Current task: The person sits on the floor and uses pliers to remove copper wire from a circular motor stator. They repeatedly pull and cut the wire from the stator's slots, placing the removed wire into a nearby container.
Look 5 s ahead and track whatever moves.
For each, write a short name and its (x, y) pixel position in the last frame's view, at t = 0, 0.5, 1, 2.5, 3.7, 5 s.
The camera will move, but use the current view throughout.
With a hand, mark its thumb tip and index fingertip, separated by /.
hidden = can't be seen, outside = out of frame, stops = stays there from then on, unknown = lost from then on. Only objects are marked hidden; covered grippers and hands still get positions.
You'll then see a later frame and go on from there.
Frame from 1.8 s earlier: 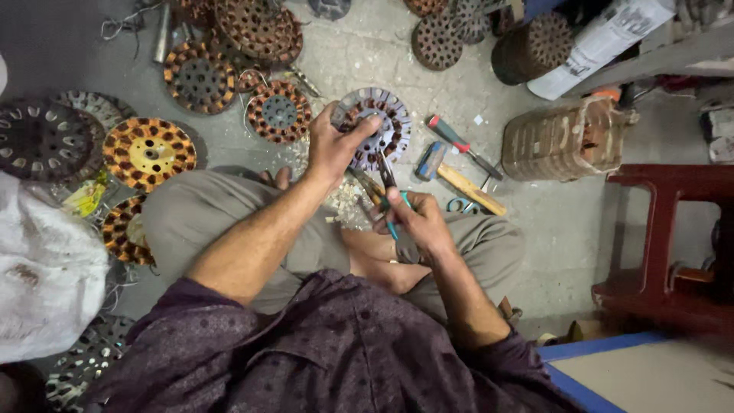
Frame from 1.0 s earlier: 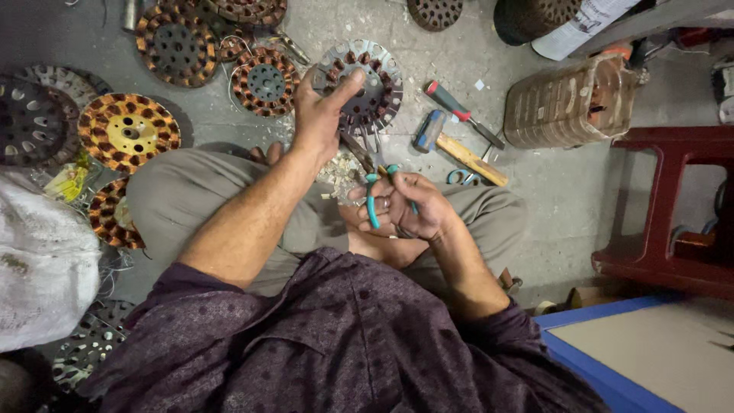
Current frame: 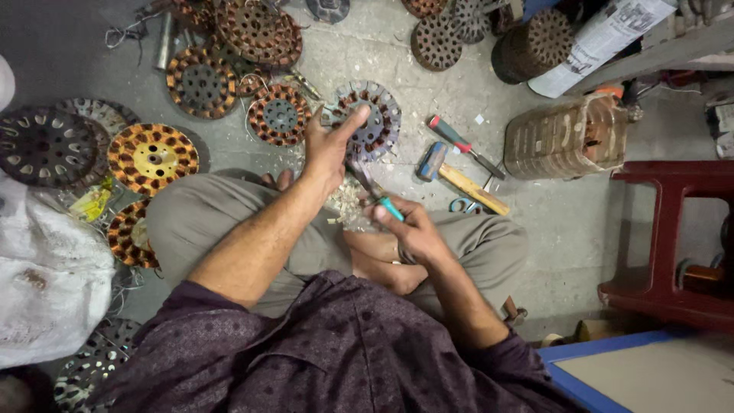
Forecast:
grey motor stator with copper windings: (361, 120) (365, 122) (375, 130) (368, 123) (383, 135) (384, 127)
teal-handled needle-nose pliers: (376, 194) (402, 192) (390, 195) (383, 200) (401, 210) (389, 192)
left hand: (364, 114)/(352, 103) (370, 115)/(348, 99) (376, 123)/(371, 106) (370, 121)/(351, 102) (387, 132)/(380, 114) (382, 128)/(373, 111)
right hand: (376, 212)/(365, 205) (400, 201)/(387, 198) (406, 191)/(396, 229) (383, 213)/(368, 213) (417, 197)/(416, 234) (395, 194)/(389, 216)

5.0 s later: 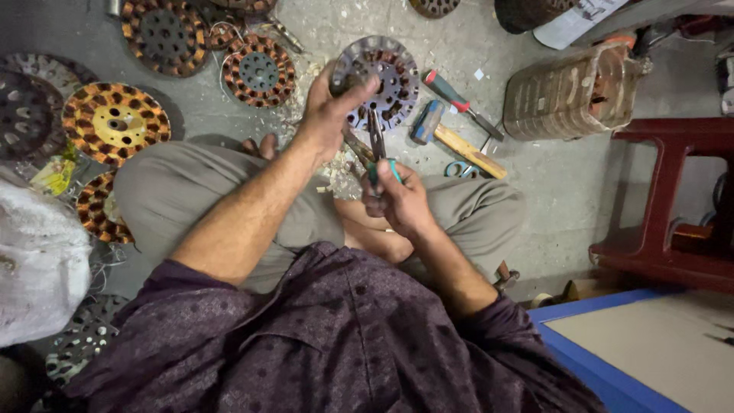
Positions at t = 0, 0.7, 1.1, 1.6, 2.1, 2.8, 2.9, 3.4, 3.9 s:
teal-handled needle-nose pliers: (381, 157) (399, 157) (391, 170) (392, 174) (394, 190) (380, 160) (376, 154) (388, 165) (389, 163)
left hand: (372, 86)/(361, 65) (372, 83)/(355, 72) (376, 88)/(366, 71) (378, 90)/(369, 67) (373, 85)/(364, 68) (370, 80)/(356, 67) (369, 79)/(354, 62) (360, 74)/(329, 54) (370, 77)/(356, 52)
right hand: (387, 160)/(381, 184) (393, 165)/(385, 169) (403, 164)/(404, 201) (396, 184)/(375, 202) (407, 201)/(388, 216) (378, 164)/(378, 188) (380, 160)/(376, 185) (406, 166)/(382, 191) (406, 160)/(393, 190)

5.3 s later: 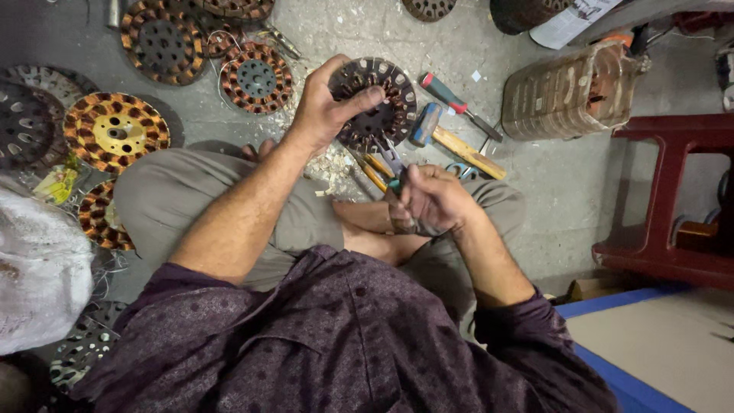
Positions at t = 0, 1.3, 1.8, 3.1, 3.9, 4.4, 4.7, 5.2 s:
grey motor stator with copper windings: (372, 103) (347, 76) (366, 92) (374, 125) (373, 110) (373, 115) (359, 109) (350, 87)
teal-handled needle-nose pliers: (399, 173) (412, 151) (411, 154) (382, 187) (388, 175) (385, 170) (401, 177) (630, 124)
left hand: (377, 97)/(364, 85) (351, 73)/(326, 50) (372, 95)/(355, 61) (385, 135)/(391, 103) (382, 102)/(377, 82) (379, 123)/(379, 85) (369, 114)/(358, 78) (360, 89)/(344, 57)
right hand: (416, 165)/(412, 200) (399, 163)/(399, 159) (400, 165)/(411, 153) (396, 180)/(393, 212) (384, 176)/(378, 195) (382, 180)/(384, 197) (395, 183)/(407, 180) (616, 135)/(630, 135)

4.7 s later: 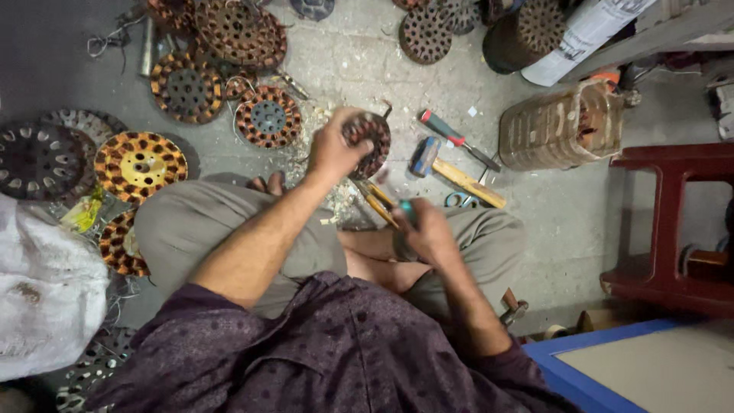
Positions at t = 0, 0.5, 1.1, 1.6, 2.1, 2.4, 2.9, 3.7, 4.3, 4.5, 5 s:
grey motor stator with copper windings: (361, 145) (352, 125) (346, 122) (361, 125) (367, 134) (369, 136) (362, 134) (361, 126) (359, 127) (362, 125) (367, 134)
teal-handled needle-nose pliers: (401, 208) (620, 156) (393, 187) (383, 188) (383, 187) (378, 197) (400, 203) (555, 165) (396, 184) (393, 184) (382, 191)
left hand: (370, 149)/(360, 117) (361, 127)/(346, 99) (354, 122)/(323, 109) (367, 125)/(359, 103) (376, 136)/(370, 120) (371, 133)/(376, 121) (367, 128)/(363, 115) (360, 127)/(357, 113) (369, 126)/(359, 115) (372, 128)/(365, 114) (374, 134)/(367, 120)
right hand: (396, 213)/(407, 211) (608, 167)/(621, 167) (389, 195)/(386, 202) (385, 187)/(381, 211) (385, 188)/(381, 211) (397, 196)/(388, 224) (408, 220)/(394, 225) (538, 166)/(537, 179) (392, 194)/(398, 202) (386, 191)/(392, 209) (389, 191)/(385, 216)

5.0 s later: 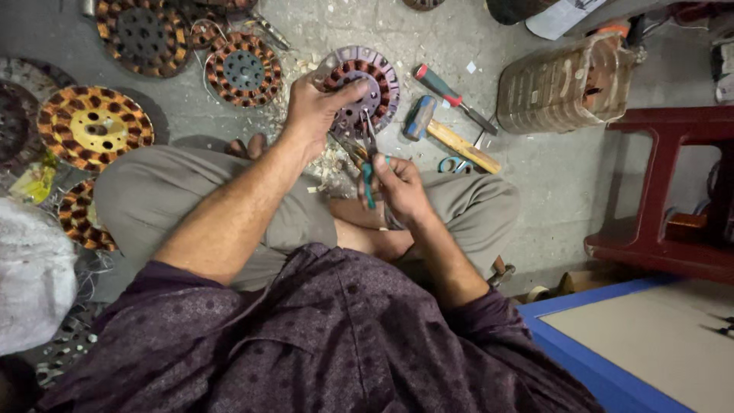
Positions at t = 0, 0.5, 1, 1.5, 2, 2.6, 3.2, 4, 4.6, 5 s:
grey motor stator with copper windings: (357, 91) (366, 102) (334, 94) (343, 84) (353, 85) (366, 95) (340, 89) (343, 82) (356, 88) (367, 100)
teal-handled needle-nose pliers: (373, 155) (358, 233) (621, 115) (419, 157) (386, 149) (378, 158) (448, 159) (413, 156) (385, 154) (380, 160)
left hand: (364, 91)/(356, 74) (371, 98)/(373, 84) (342, 100)/(330, 79) (353, 83)/(340, 66) (363, 89)/(347, 77) (375, 99)/(372, 76) (352, 99)/(346, 77) (351, 83)/(335, 61) (365, 89)/(351, 61) (377, 102)/(366, 77)
right hand: (380, 155)/(375, 183) (382, 228)/(361, 236) (602, 120)/(618, 117) (413, 170)/(412, 173) (380, 161)/(386, 173) (388, 162)/(378, 185) (438, 169)/(432, 168) (410, 167)/(407, 169) (384, 158)/(380, 178) (389, 156)/(381, 180)

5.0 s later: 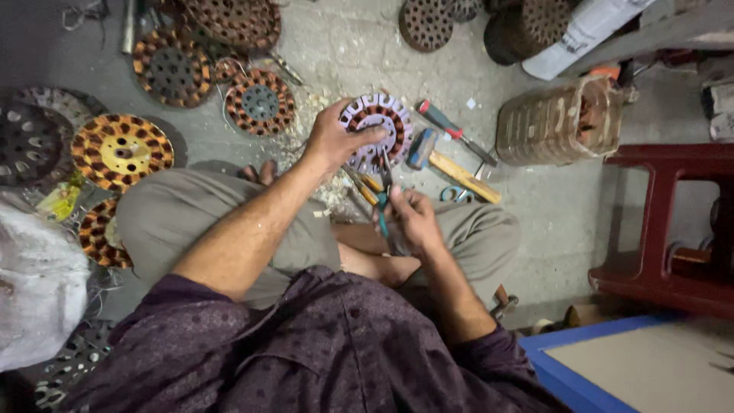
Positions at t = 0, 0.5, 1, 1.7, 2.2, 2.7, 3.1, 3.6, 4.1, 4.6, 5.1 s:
grey motor stator with copper windings: (375, 133) (372, 130) (351, 120) (352, 110) (361, 114) (370, 122) (375, 128) (353, 125) (340, 111) (344, 112) (357, 112)
teal-handled needle-nose pliers: (387, 189) (395, 225) (625, 149) (404, 176) (395, 173) (385, 174) (389, 197) (425, 186) (602, 163) (395, 181) (379, 178)
small bundle of copper wire: (384, 157) (394, 193) hidden hidden hidden hidden hidden hidden hidden hidden hidden
small bundle of copper wire: hidden hidden hidden hidden hidden (378, 144) (386, 160) (434, 143) (601, 128) hidden hidden
left hand: (384, 135)/(374, 112) (379, 124)/(374, 107) (359, 126)/(336, 83) (358, 113)/(322, 82) (370, 114)/(353, 86) (379, 123)/(368, 93) (380, 122)/(378, 95) (362, 115)/(338, 95) (348, 112)/(318, 85) (353, 106)/(327, 85) (364, 105)/(350, 86)
right hand: (395, 186)/(387, 209) (415, 222)/(402, 246) (609, 151)/(620, 155) (402, 191)/(400, 196) (387, 183)/(398, 190) (388, 177)/(381, 200) (405, 189)/(398, 219) (434, 202)/(416, 211) (595, 164)/(608, 170) (392, 193)/(393, 198) (383, 174)/(377, 198)

